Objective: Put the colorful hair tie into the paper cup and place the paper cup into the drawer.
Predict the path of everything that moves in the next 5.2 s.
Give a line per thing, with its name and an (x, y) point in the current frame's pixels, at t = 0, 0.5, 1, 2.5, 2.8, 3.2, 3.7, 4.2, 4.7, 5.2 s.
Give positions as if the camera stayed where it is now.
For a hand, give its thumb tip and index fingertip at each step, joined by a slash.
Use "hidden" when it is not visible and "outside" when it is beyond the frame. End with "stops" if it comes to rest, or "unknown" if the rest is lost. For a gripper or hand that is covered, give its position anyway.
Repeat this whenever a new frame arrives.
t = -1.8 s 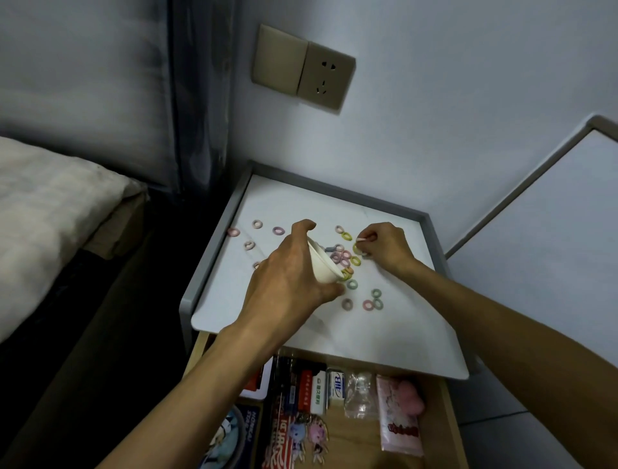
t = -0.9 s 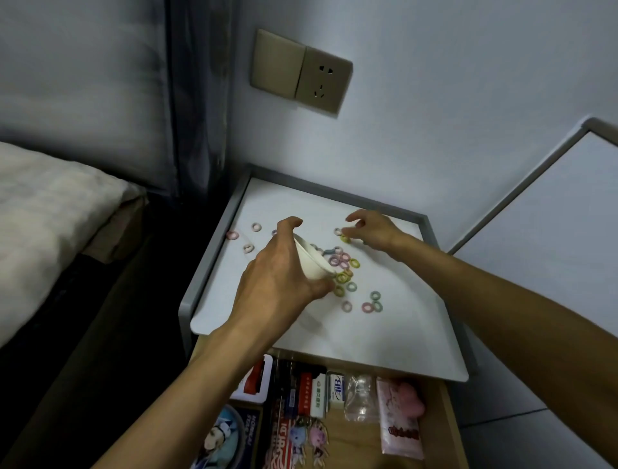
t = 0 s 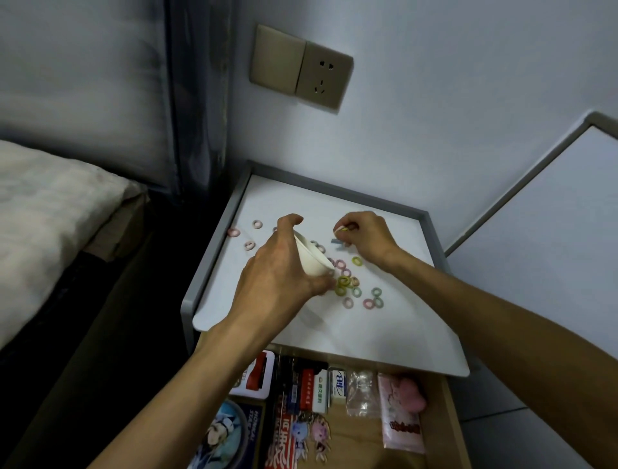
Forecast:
pink and green hair ties: (374, 300) (374, 300) (374, 300) (374, 300) (374, 300) (374, 300) (374, 300) (379, 293) (364, 289) (313, 240)
yellow hair tie: (357, 261) (357, 261) (357, 261) (357, 261) (350, 280) (347, 284) hidden hidden hidden hidden
left hand: (338, 280)/(302, 213) (340, 282)/(304, 215) (337, 279)/(302, 212) (342, 279)/(304, 211) (338, 276)/(300, 211) (338, 278)/(300, 213) (349, 291)/(316, 222) (340, 285)/(307, 215) (339, 287)/(306, 215) (333, 276)/(295, 206)
right hand: (339, 234)/(336, 233) (348, 222)/(339, 214) (340, 270)/(338, 263) (351, 291)/(353, 264) (339, 294)/(336, 277) (343, 288)/(336, 284) (328, 260)/(313, 246) (366, 304)/(375, 286) (360, 287)/(357, 285) (317, 241)/(302, 226)

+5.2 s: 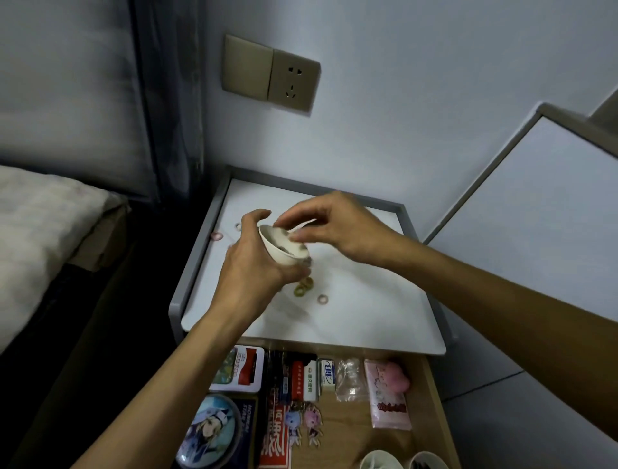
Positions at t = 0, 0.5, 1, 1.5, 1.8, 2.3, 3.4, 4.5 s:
white paper cup: (283, 248) (250, 235) (255, 239) (275, 247) (264, 240) (253, 233) (246, 234) (205, 234)
light pink hair tie: (323, 300) (314, 290) (309, 285) (277, 240) hidden hidden hidden hidden
yellow-green hair ties: (302, 288) (302, 288) (297, 288) (270, 240) hidden hidden hidden hidden
left hand: (309, 269)/(270, 207) (281, 251)/(232, 196) (285, 257)/(239, 201) (303, 266)/(265, 206) (296, 261)/(251, 201) (284, 253)/(238, 194) (278, 257)/(232, 193) (239, 256)/(189, 190)
right hand: (292, 238)/(278, 225) (305, 305)/(297, 282) (303, 288)/(304, 288) (283, 244)/(268, 235) (304, 214)/(297, 211) (301, 267)/(301, 266) (300, 220)/(299, 212) (252, 208)/(249, 205)

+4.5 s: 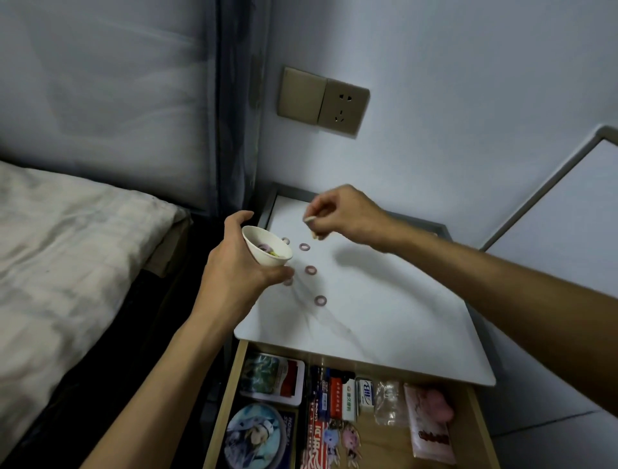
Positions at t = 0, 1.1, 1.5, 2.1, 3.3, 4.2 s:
white paper cup: (267, 249) (198, 226) (210, 232) (251, 234) (237, 228) (272, 246)
pink hair tie: hidden (270, 242) (279, 248) (250, 228) hidden hidden
pale pink hair tie: (285, 241) (275, 240) (280, 248) (251, 226) hidden hidden
peach hair tie: hidden (280, 261) (280, 261) (251, 228) hidden hidden
left hand: (296, 271)/(254, 208) (237, 239)/(182, 191) (247, 243)/(197, 195) (285, 254)/(242, 200) (273, 241)/(223, 192) (301, 264)/(258, 208)
right hand: (307, 226)/(304, 223) (261, 250)/(270, 241) (285, 248)/(281, 249) (255, 236)/(236, 221) (311, 274)/(308, 276) (335, 296)/(331, 298)

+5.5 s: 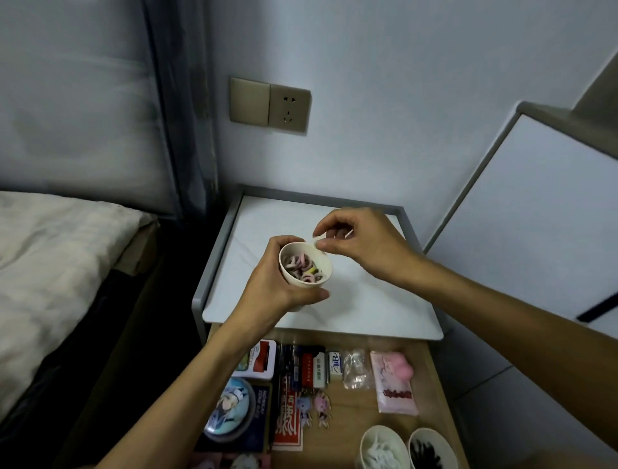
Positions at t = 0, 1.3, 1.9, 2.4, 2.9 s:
white paper cup: (305, 265) (344, 464) (343, 439) hidden hidden
wooden drawer with gray front: (323, 406) (316, 401) (317, 385) (321, 353) (318, 349)
left hand: (329, 295)/(303, 244) (332, 427)/(334, 428) (323, 384)/(316, 372) (309, 343)/(303, 334) (312, 341)/(303, 315)
right hand: (314, 242)/(316, 237) outside outside/(374, 439) (363, 359)/(376, 363) (369, 333)/(376, 329)

